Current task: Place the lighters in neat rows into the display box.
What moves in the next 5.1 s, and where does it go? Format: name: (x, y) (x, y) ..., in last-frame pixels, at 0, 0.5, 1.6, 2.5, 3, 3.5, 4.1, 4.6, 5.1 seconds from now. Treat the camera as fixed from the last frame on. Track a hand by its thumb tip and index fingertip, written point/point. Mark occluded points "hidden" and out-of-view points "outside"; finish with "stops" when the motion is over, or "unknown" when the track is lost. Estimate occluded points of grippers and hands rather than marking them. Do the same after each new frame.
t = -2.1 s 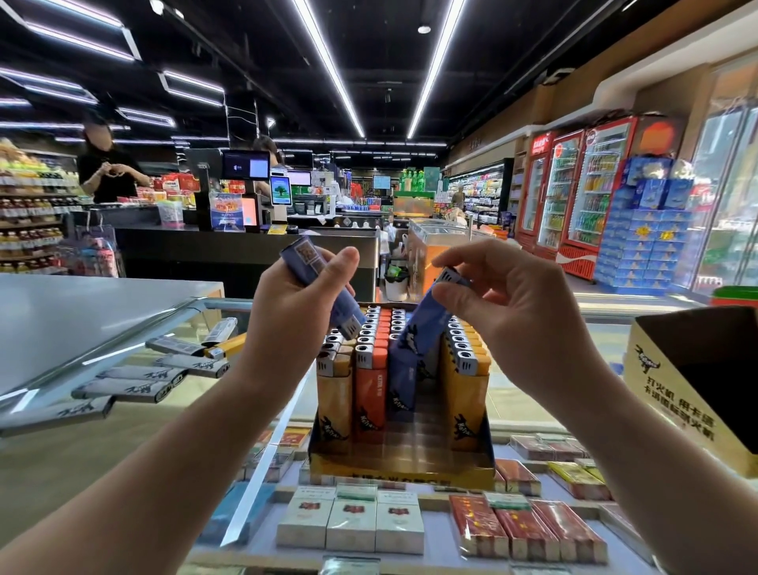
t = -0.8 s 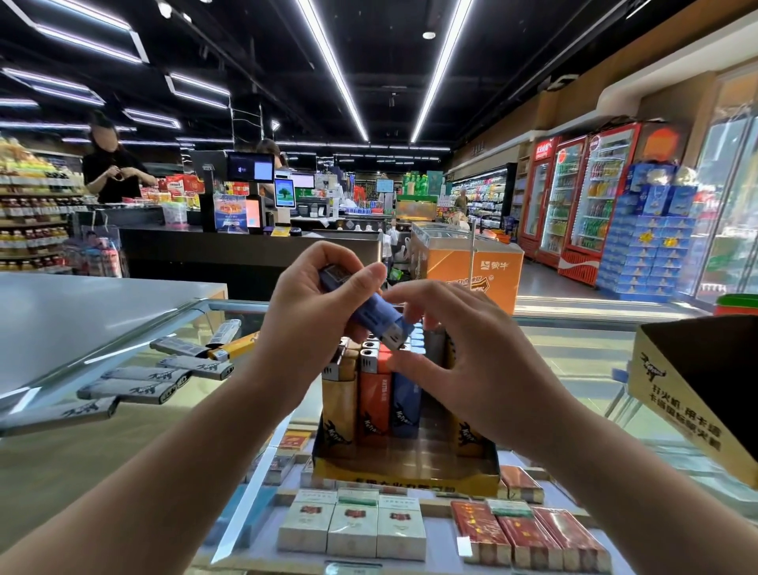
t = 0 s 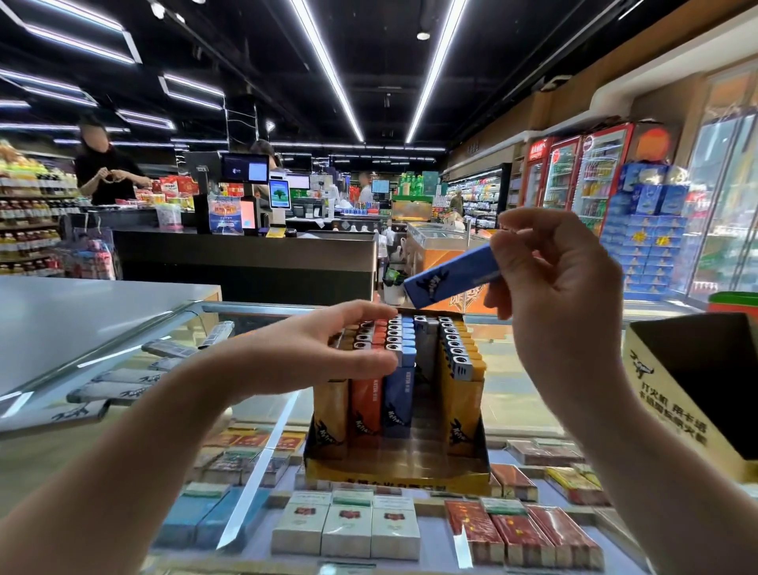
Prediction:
blue lighter: (455, 276) (404, 372) (397, 395) (372, 397) stops
grey lighter: (133, 377) (133, 377) (133, 377) (133, 377) (133, 377) (133, 377) (133, 377) (194, 390) (333, 268)
grey lighter: (112, 392) (112, 392) (112, 392) (112, 392) (112, 392) (112, 392) (142, 385) (167, 420) (320, 293)
grey lighter: (50, 417) (50, 417) (50, 417) hidden hidden hidden hidden (140, 445) (297, 248)
left hand: (397, 364)/(412, 316) (385, 396)/(417, 332) (376, 390)/(404, 332) (120, 390)/(163, 352) (85, 422)/(116, 413) (115, 401)/(133, 386) (129, 379)/(151, 366) (216, 423)/(189, 412) (361, 274)/(340, 254)
right hand: (494, 229)/(500, 221) (397, 346)/(383, 317) (394, 377)/(406, 334) (374, 369)/(387, 335) (374, 369)/(384, 336) (375, 365)/(386, 336) (372, 363)/(382, 329) (373, 363)/(381, 329) (376, 340)/(382, 324)

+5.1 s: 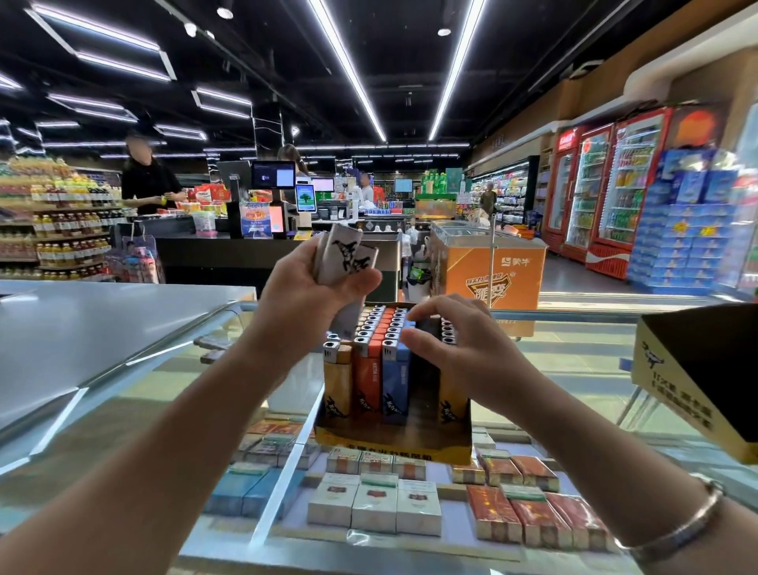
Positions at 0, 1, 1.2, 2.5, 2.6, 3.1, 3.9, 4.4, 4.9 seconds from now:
grey lighter: (358, 270) (459, 282) (446, 288) (427, 343) (427, 343) (421, 348) (421, 348) hidden hidden
grey lighter: (348, 290) (348, 252) (351, 245) (371, 285) (371, 282) (392, 281) (450, 282) (431, 305) (419, 343)
grey lighter: (335, 261) (328, 250) (325, 251) (322, 266) (321, 265) (339, 278) (354, 299) stops
left hand: (381, 275)/(364, 258) (372, 252)/(379, 262) (384, 248)/(394, 253) (379, 260)/(368, 267) (378, 259)/(365, 267) (386, 256)/(375, 262) (355, 242)/(384, 279) (357, 240)/(375, 275) (361, 240)/(379, 276)
right hand: (397, 332)/(401, 318) (482, 268)/(484, 247) (469, 265)/(459, 232) (428, 319)/(415, 324) (429, 315)/(415, 322) (424, 311)/(406, 267) (466, 250)/(458, 234) (446, 285)/(447, 265) (428, 318)/(416, 312)

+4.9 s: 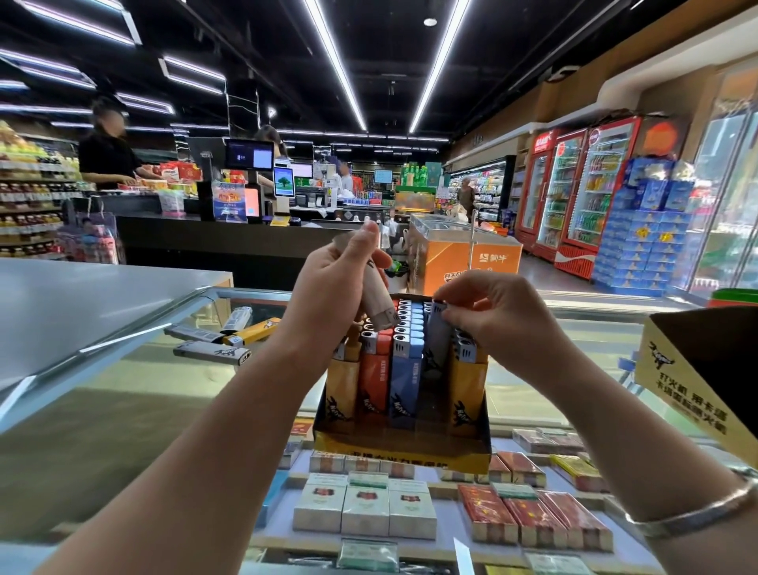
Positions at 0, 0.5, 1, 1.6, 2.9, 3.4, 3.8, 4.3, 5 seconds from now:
grey lighter: (370, 285) (371, 282) (381, 271) (409, 247) (435, 364) stops
grey lighter: (212, 352) (212, 352) (212, 352) (212, 352) (212, 352) (212, 352) (212, 352) (212, 352) (210, 367)
yellow lighter: (253, 332) (253, 332) (253, 332) (253, 332) (253, 332) (253, 332) (253, 332) (253, 332) (205, 322)
left hand: (372, 221)/(389, 263) (380, 230)/(383, 255) (395, 232)/(371, 238) (423, 239)/(388, 220) (428, 331)/(445, 318) (326, 277)/(353, 266) (271, 340)/(266, 320) (270, 340)/(273, 323) (225, 344)/(195, 349)
right hand: (438, 311)/(427, 304) (443, 311)/(422, 321) (406, 326)/(402, 268) (449, 273)/(436, 241) (429, 322)/(415, 317) (439, 307)/(418, 311) stops

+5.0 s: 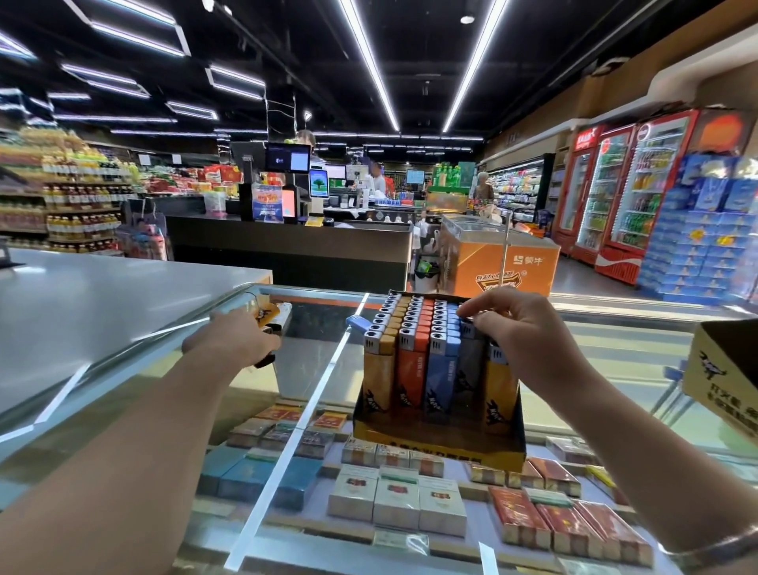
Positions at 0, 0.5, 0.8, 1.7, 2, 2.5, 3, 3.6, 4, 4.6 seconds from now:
grey lighter: (252, 323) (252, 323) (285, 309) (393, 265) (415, 266) (496, 260) (475, 345) (472, 372) stops
grey lighter: (263, 356) hidden hidden (345, 301) (354, 311) (362, 322) (371, 289) (418, 295) (433, 295) (495, 294)
yellow lighter: (263, 314) (249, 295) (279, 320) (344, 222) (346, 231) (363, 238) (367, 239) (382, 245) (387, 245) (401, 255)
left hand: (269, 337)/(242, 340) (234, 312)/(226, 293) (249, 327)/(249, 320) (363, 232)/(370, 233) (378, 238)/(390, 233) (369, 242)/(377, 251) (349, 264)/(355, 252) (380, 265)/(383, 257) (409, 283)/(403, 263) (397, 264)/(409, 282)
right hand: (471, 309)/(450, 316) (469, 310)/(451, 315) (469, 311)/(449, 317) (446, 293)/(438, 280) (430, 307)/(435, 273) (527, 239)/(518, 206) (473, 303)/(445, 290) (467, 320)/(452, 328) (426, 321)/(425, 275) (479, 269)/(477, 242)

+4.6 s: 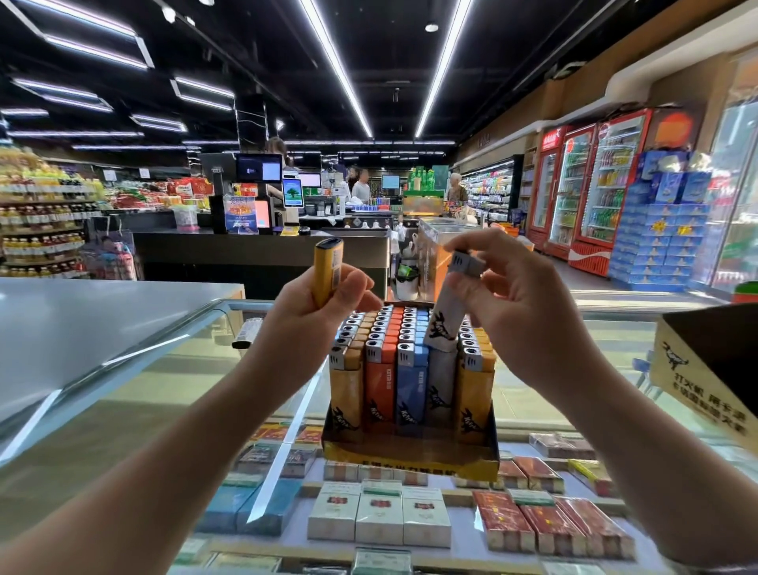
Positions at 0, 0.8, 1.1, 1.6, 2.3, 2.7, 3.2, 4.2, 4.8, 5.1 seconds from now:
grey lighter: (454, 302) (442, 389) stops
yellow lighter: (327, 275) (320, 291) (335, 295) (364, 307) (460, 312) (471, 376) (478, 403) (468, 411) stops
grey lighter: (248, 332) (248, 332) (248, 332) (248, 332) (248, 332) (248, 332) (248, 332) hidden (259, 340) (290, 320)
left hand: (358, 274)/(372, 292) (335, 259)/(350, 297) (360, 272)/(353, 288) (373, 274)/(366, 262) (428, 374)/(435, 334) (423, 376)/(436, 336) (421, 373)/(434, 337) (265, 322)/(265, 308) (252, 345)/(246, 323) (274, 331)/(285, 321)
right hand: (442, 275)/(437, 248) (425, 350)/(421, 347) (418, 334)/(416, 336) (382, 348)/(372, 307) (460, 282)/(468, 272) (454, 356)/(460, 343) (455, 387)/(464, 376) (418, 352)/(436, 349) stops

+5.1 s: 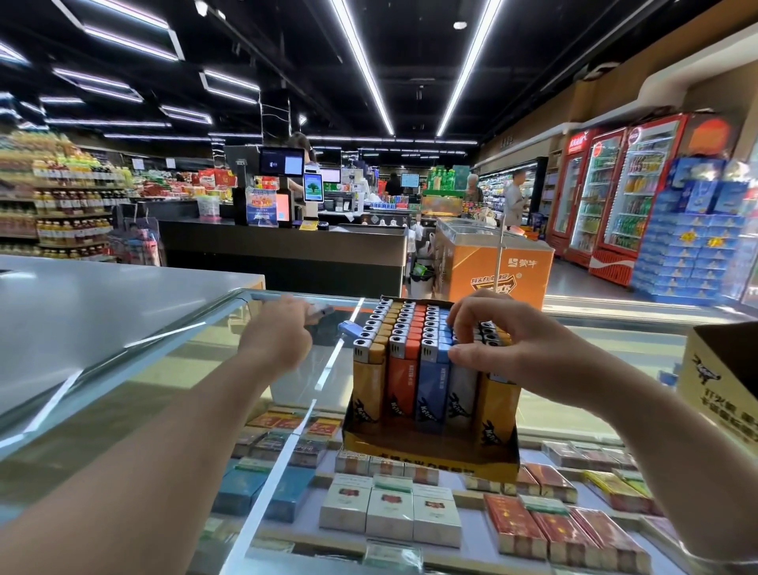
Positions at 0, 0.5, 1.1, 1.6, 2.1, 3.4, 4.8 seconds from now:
grey lighter: (313, 313) (344, 339) (344, 331) (357, 243) (376, 248) (380, 275) (503, 278)
blue lighter: (351, 330) (351, 333) (351, 337) (394, 256) (430, 269) (434, 385) (434, 397)
left hand: (295, 323)/(306, 313) (351, 341)/(357, 331) (342, 337)/(345, 337) (390, 245)/(398, 212) (416, 248)/(420, 249) (388, 241)/(391, 248) (468, 359)/(475, 279)
right hand: (442, 351)/(460, 350) (440, 350)/(459, 348) (441, 354)/(460, 351) (419, 332)/(427, 284) (422, 311)/(428, 277) (417, 367)/(417, 351) (505, 248)/(517, 228)

